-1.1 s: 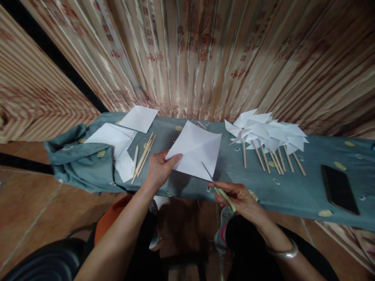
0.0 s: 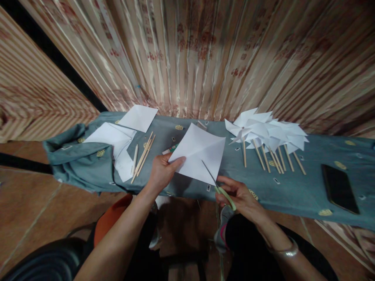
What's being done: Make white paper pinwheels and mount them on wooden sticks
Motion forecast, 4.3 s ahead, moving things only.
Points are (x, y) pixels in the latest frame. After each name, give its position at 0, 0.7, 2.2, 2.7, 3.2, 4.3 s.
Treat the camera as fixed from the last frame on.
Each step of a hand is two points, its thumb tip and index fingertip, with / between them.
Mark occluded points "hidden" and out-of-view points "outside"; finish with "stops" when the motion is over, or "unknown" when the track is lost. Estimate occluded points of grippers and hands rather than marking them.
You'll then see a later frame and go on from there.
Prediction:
white creased paper square: (200, 151) (200, 152) (202, 154) (196, 147) (201, 163) (207, 150)
green-handled scissors: (218, 187) (218, 187) (218, 187) (219, 191) (252, 164) (234, 152)
left hand: (186, 159)/(184, 162) (187, 160)/(186, 165) (189, 161)/(187, 165) (183, 155)/(180, 160) (188, 167)/(186, 169) (220, 173)/(213, 161)
right hand: (216, 196)/(211, 184) (213, 195)/(210, 187) (214, 197)/(213, 189) (213, 202)/(209, 187) (239, 173)/(240, 161) (221, 157)/(225, 149)

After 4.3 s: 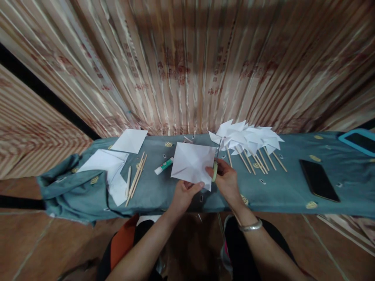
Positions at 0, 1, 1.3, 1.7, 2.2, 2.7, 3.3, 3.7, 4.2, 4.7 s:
white creased paper square: (193, 164) (173, 151) (175, 151) (175, 151) (175, 151) (176, 152) (176, 152) (178, 154) (178, 154) (180, 156)
green-handled scissors: (216, 162) (194, 197) (193, 196) (193, 195) (193, 195) (193, 194) (194, 194) stops
left hand: (205, 184)/(200, 173) (179, 162)/(173, 157) (181, 162)/(176, 159) (181, 163)/(177, 160) (182, 163)/(177, 160) (183, 163)/(179, 159) (181, 161)/(178, 160) (183, 164)/(180, 163) (182, 163)/(180, 162) (183, 166)/(181, 168)
right hand: (206, 168)/(209, 160) (189, 206)/(185, 202) (189, 205)/(185, 200) (188, 204)/(185, 200) (188, 204)/(186, 199) (188, 204)/(186, 199) (188, 203)/(187, 199) (189, 203)/(187, 197) stops

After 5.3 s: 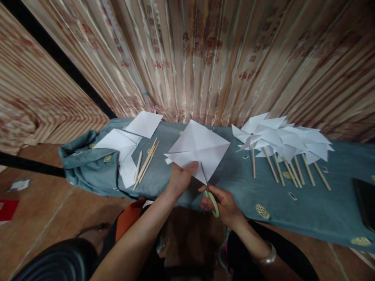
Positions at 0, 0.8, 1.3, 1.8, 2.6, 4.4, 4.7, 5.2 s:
white creased paper square: (197, 150) (200, 152) (202, 153) (203, 154) (202, 155) (213, 171) (214, 155) (195, 151)
green-handled scissors: (208, 190) (209, 189) (210, 188) (211, 188) (210, 188) hidden (244, 166) (224, 173)
left hand: (200, 162)/(197, 163) (202, 165)/(198, 161) (203, 166)/(198, 162) (204, 167)/(200, 164) (203, 168)/(200, 164) (204, 176)/(203, 173) (204, 167)/(206, 165) (184, 154)/(188, 152)

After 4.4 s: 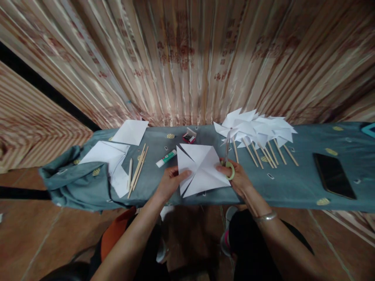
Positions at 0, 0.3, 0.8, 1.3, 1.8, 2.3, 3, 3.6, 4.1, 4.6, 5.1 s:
white creased paper square: (200, 167) (199, 153) (182, 152) (172, 146) (177, 146) (179, 147) (178, 148) (181, 148) (182, 149) (183, 150) (185, 152)
green-handled scissors: hidden (226, 158) (210, 167) (200, 191) (200, 188) (201, 189) (200, 188) (200, 186) stops
left hand: (192, 173)/(192, 170) (190, 164)/(192, 163) (173, 155)/(175, 153) (161, 152)/(165, 149) (165, 151)/(168, 149) (167, 152)/(170, 148) (166, 152)/(168, 149) (170, 153)/(173, 150) (171, 152)/(174, 150) (172, 153)/(175, 151) (175, 155)/(177, 151)

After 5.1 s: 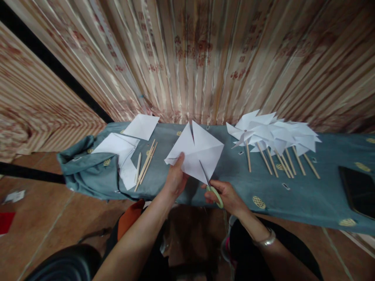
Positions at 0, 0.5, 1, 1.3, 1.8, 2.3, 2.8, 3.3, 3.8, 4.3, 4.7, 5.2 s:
white creased paper square: (196, 151) (196, 152) (197, 152) (198, 152) (198, 152) (197, 152) (196, 151) (189, 150) (207, 175) (212, 171) (210, 156) (191, 146)
green-handled scissors: (209, 186) (210, 185) (211, 186) (211, 186) (211, 185) (211, 185) (210, 187) (236, 191) (244, 169) (242, 169) (236, 161) (221, 171)
left hand: (185, 152)/(187, 149) (186, 153)/(187, 151) (187, 153)/(188, 150) (188, 153)/(188, 150) (188, 154)/(189, 151) (188, 153)/(189, 151) (184, 153)/(187, 150) (177, 151)/(179, 148) (200, 168)/(199, 165) (196, 159)/(203, 161) (210, 169)/(206, 155) (194, 157)/(185, 144)
right hand: (202, 194)/(201, 190) (203, 193)/(201, 190) (204, 193)/(200, 190) (205, 192)/(201, 192) (203, 194)/(203, 192) (203, 193)/(204, 192) (204, 195)/(202, 193) (232, 198)/(224, 193) (232, 178)/(234, 168) (228, 175)/(228, 168) (223, 163)/(225, 158) (210, 171)/(208, 168)

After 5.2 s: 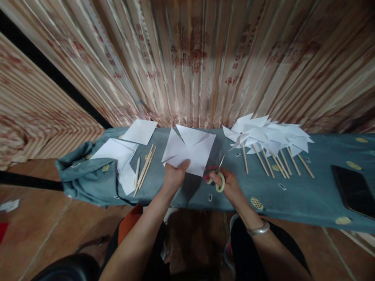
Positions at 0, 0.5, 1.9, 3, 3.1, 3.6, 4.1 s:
white creased paper square: (189, 150) (182, 145) (191, 150) (192, 150) (192, 150) (194, 152) (195, 154)
green-handled scissors: (218, 173) (207, 193) (208, 189) (208, 187) stops
left hand: (192, 160)/(183, 148) (185, 155)/(177, 145) (191, 159)/(187, 155) (193, 161)/(189, 157) (192, 160)/(188, 156) (194, 162)/(191, 160) (195, 164)/(191, 160)
right hand: (208, 174)/(206, 171) (199, 198)/(197, 197) (200, 195)/(200, 194) (199, 194)/(200, 192) (199, 194)/(200, 192) (200, 193)/(200, 191) (200, 193)/(201, 189)

